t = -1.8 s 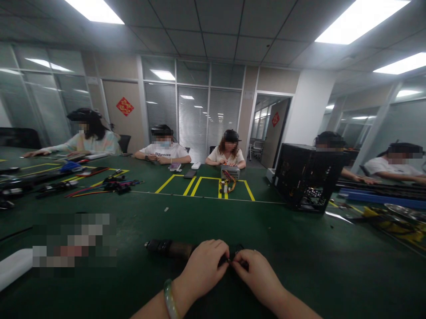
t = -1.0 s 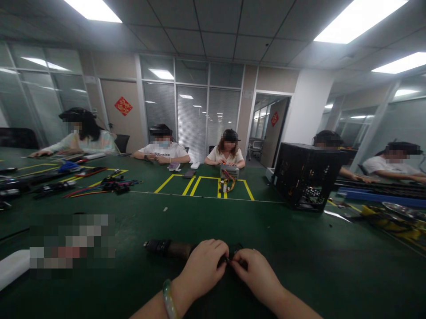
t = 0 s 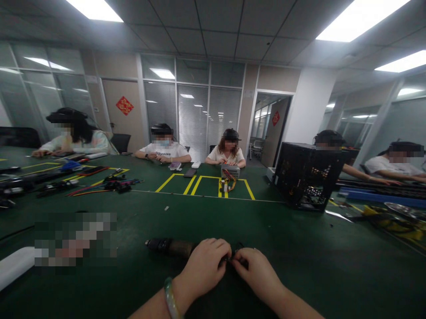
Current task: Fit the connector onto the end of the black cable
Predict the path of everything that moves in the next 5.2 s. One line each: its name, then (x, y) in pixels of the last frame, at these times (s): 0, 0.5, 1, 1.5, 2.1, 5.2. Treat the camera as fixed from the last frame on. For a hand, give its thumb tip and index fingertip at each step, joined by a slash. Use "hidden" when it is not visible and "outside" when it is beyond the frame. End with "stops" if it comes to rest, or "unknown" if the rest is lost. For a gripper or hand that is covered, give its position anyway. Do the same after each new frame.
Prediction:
left hand: (224, 263)/(229, 260) (224, 263)/(229, 258) (225, 262)/(228, 257) (225, 264)/(229, 258) (226, 262)/(227, 260) (237, 271)/(237, 249)

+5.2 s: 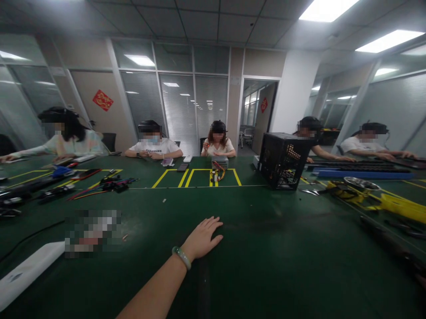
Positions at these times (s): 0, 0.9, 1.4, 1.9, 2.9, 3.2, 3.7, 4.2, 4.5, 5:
black corded electric screwdriver: hidden (241, 283) (228, 274) (223, 263) (196, 229) stops
left hand: (222, 237)/(223, 224) (244, 280)/(251, 246) (249, 308)/(260, 276) (244, 286)/(254, 260) (216, 234)/(220, 223) (218, 230)/(218, 225) stops

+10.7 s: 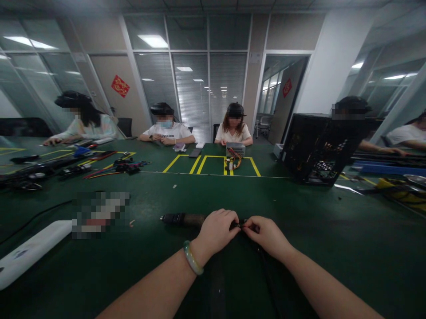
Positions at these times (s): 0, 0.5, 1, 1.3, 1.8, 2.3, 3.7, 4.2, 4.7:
black corded electric screwdriver: (206, 221) (207, 220) (207, 222) (207, 221) (207, 220) (208, 222) (211, 245) stops
left hand: (239, 228)/(237, 224) (238, 228)/(238, 223) (239, 229)/(239, 227) (240, 230)/(238, 226) (239, 229)/(239, 225) (241, 232)/(239, 228) (251, 251)/(250, 251) (248, 248)/(250, 250) (248, 248)/(250, 249)
right hand: (246, 229)/(245, 232) (246, 229)/(245, 231) (247, 229)/(245, 231) (247, 230)/(246, 231) (247, 229)/(246, 231) (248, 231)/(246, 232) (257, 250)/(256, 251) (259, 252)/(257, 253) (259, 251)/(259, 253)

